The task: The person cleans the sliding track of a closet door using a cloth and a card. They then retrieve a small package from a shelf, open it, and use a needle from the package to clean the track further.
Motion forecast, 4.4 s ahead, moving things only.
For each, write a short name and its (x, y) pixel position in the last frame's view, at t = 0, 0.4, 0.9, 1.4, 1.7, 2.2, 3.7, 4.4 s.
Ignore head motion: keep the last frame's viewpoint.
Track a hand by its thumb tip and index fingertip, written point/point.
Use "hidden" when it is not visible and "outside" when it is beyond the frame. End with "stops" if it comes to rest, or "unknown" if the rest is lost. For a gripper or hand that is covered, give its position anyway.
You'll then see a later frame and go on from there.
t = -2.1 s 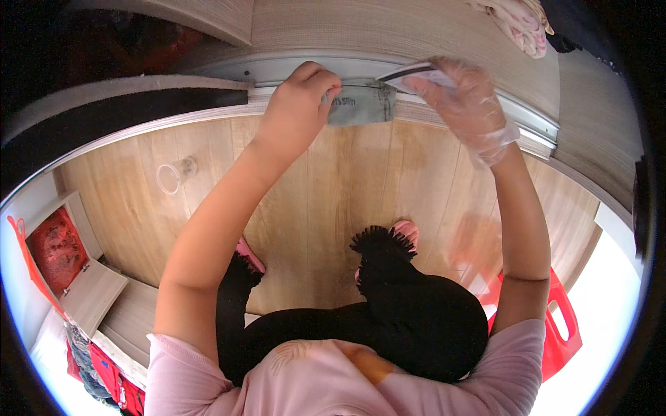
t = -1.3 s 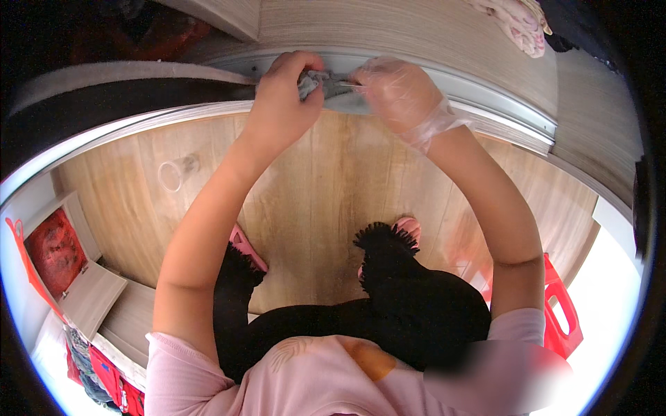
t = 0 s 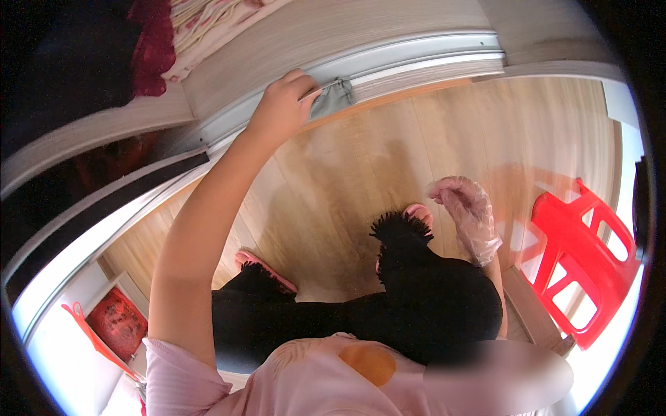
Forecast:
grey-green cloth: (333, 99) (389, 81) (435, 73) (454, 70) (486, 68) (493, 68) (496, 63) (498, 64)
plastic card with magnetic stripe: (317, 92) (377, 69) (433, 66) (451, 59) (485, 60) (499, 57) (499, 49) (500, 51)
left hand: (316, 92)/(316, 90) (376, 68)/(370, 66) (425, 64)/(421, 62) (435, 59)/(438, 59) (466, 58)/(467, 58) (483, 57)/(485, 55) (488, 52)/(481, 48) (492, 56)/(484, 52)
right hand: (444, 193)/(440, 189) (452, 188)/(446, 181) (469, 181)/(464, 175) (481, 177)/(478, 173) (479, 184)/(475, 178) (490, 190)/(486, 185) (510, 47)/(511, 44) (520, 46)/(515, 41)

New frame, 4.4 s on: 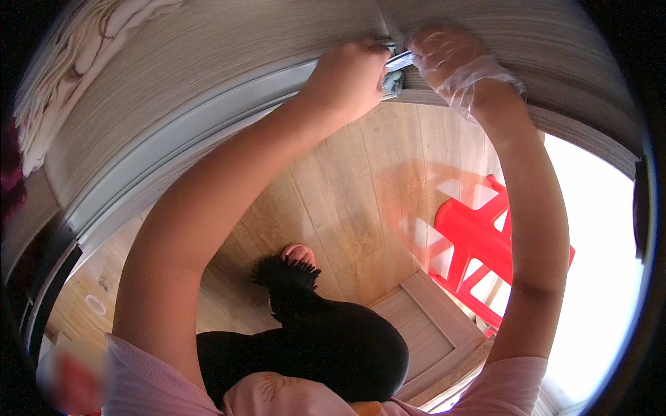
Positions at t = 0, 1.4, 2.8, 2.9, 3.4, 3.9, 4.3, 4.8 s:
grey-green cloth: (392, 81) (385, 82) (392, 74) (393, 73) (325, 79) (318, 148) (353, 142) (343, 140)
plastic card with magnetic stripe: (400, 61) (395, 64) (367, 249) (365, 247) (394, 179) (384, 147) (397, 178) (382, 213)
left hand: (385, 71)/(375, 66) (363, 65)/(360, 51) (392, 64)/(395, 62) (402, 60)/(399, 55) (366, 62)/(349, 60) (362, 116)/(353, 123) (347, 138)/(370, 119) (347, 134)/(369, 107)
right hand: (432, 52)/(426, 46) (446, 63)/(440, 54) (376, 259)/(380, 253) (375, 260)/(379, 253) (389, 202)/(382, 194) (381, 155)/(368, 152) (389, 187)/(386, 160) (374, 211)/(374, 198)

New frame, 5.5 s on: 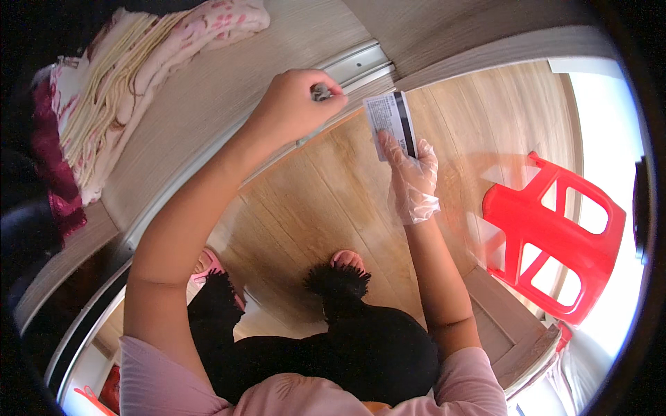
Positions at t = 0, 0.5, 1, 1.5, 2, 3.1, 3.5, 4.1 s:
grey-green cloth: (322, 94) (333, 94) (328, 78) (318, 91) (319, 90) (292, 128) (275, 155) (479, 384)
plastic card with magnetic stripe: (390, 126) (383, 111) (389, 86) (389, 79) (358, 154) (460, 218) (479, 220) (508, 394)
left hand: (346, 104)/(334, 100) (351, 101)/(346, 97) (338, 80)/(338, 77) (329, 87)/(329, 81) (331, 86)/(328, 82) (305, 124)/(322, 122) (263, 136)/(292, 106) (480, 376)/(486, 332)
right hand: (386, 135)/(388, 133) (375, 103)/(373, 113) (383, 82)/(378, 83) (375, 74)/(374, 83) (356, 146)/(355, 149) (466, 215)/(461, 207) (487, 220)/(481, 203) (522, 387)/(518, 372)

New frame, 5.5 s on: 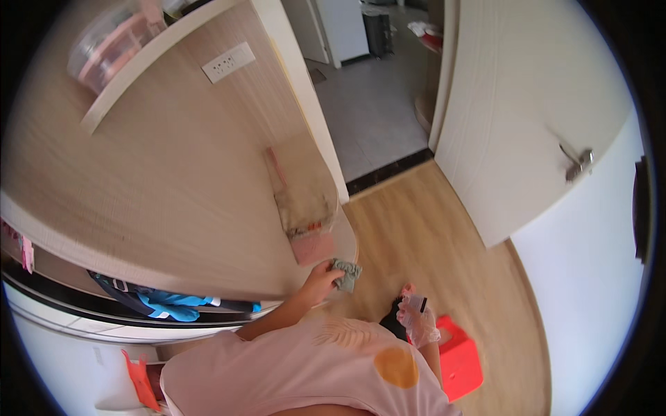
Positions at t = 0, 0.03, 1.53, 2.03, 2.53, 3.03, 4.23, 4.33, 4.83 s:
grey-green cloth: (346, 275) (347, 270) (298, 143) stops
plastic card with magnetic stripe: (415, 310) (418, 302) (367, 130) (302, 146) (288, 158) (296, 112) stops
translucent pouch with pink label: hidden hidden (112, 66) (112, 66) (112, 66) (112, 66) outside (221, 0) (290, 68)
left hand: (342, 272)/(346, 264) (343, 267)/(346, 259) (343, 184)/(337, 182) (362, 247)/(360, 251) (351, 189)/(346, 193) outside/(148, 3) outside outside (321, 11)/(306, 12)
right hand: (404, 304)/(408, 299) (407, 297)/(410, 292) (364, 139)/(358, 140) (308, 153)/(302, 150) (299, 171)/(297, 168) outside outside outside (315, 13)/(307, 17)

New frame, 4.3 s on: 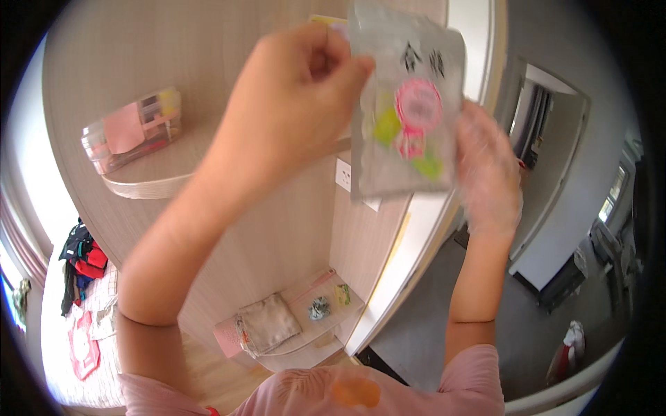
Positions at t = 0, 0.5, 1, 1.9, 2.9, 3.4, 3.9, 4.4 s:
translucent pouch with pink label: (406, 109) (380, 264) (363, 299) (354, 328) (352, 326) (368, 346) (368, 336) (369, 333)
left hand: (372, 68)/(351, 79) (385, 294)/(422, 252) (358, 284)/(404, 301) (368, 302)/(391, 320) (328, 331)/(370, 310) (380, 334)/(387, 316) (377, 326)/(382, 295) (371, 330)/(385, 304)
right hand: (468, 106)/(443, 98) (433, 266)/(426, 256) (417, 259)/(403, 259) (392, 305)/(385, 302) (416, 283)/(412, 276) (413, 292)/(406, 283) (419, 287)/(410, 275) (420, 288)/(412, 270)

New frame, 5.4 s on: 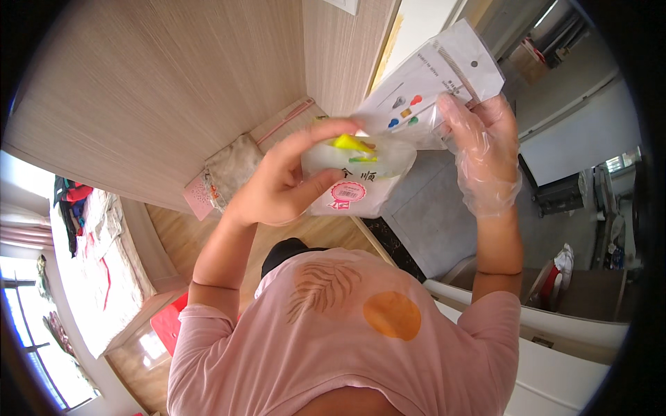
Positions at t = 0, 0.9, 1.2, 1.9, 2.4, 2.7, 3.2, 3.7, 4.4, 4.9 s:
translucent pouch with pink label: (356, 177) (325, 209) (319, 222) (269, 209) (254, 216) (250, 210) (245, 213) (253, 222) (262, 216) (259, 209)
small white needle package: (429, 92) (366, 130) (352, 148) (310, 131) (274, 142) (265, 147) (247, 151) (250, 143) (252, 128) (253, 136)
left hand: (333, 170)/(353, 117) (321, 176)/(322, 165) (315, 191)/(317, 183) (266, 179)/(265, 155) (251, 185)/(252, 178) (245, 183)/(242, 170) (225, 168)/(230, 168) (245, 189)/(238, 167) (242, 175)/(237, 165) (241, 173)/(235, 166)
right hand: (445, 99)/(441, 73) (379, 128)/(378, 112) (360, 145)/(363, 123) (318, 134)/(321, 120) (283, 133)/(285, 112) (277, 132)/(277, 115) (263, 151)/(265, 141) (247, 173)/(264, 108) (245, 159)/(256, 135) (262, 163)/(262, 158)

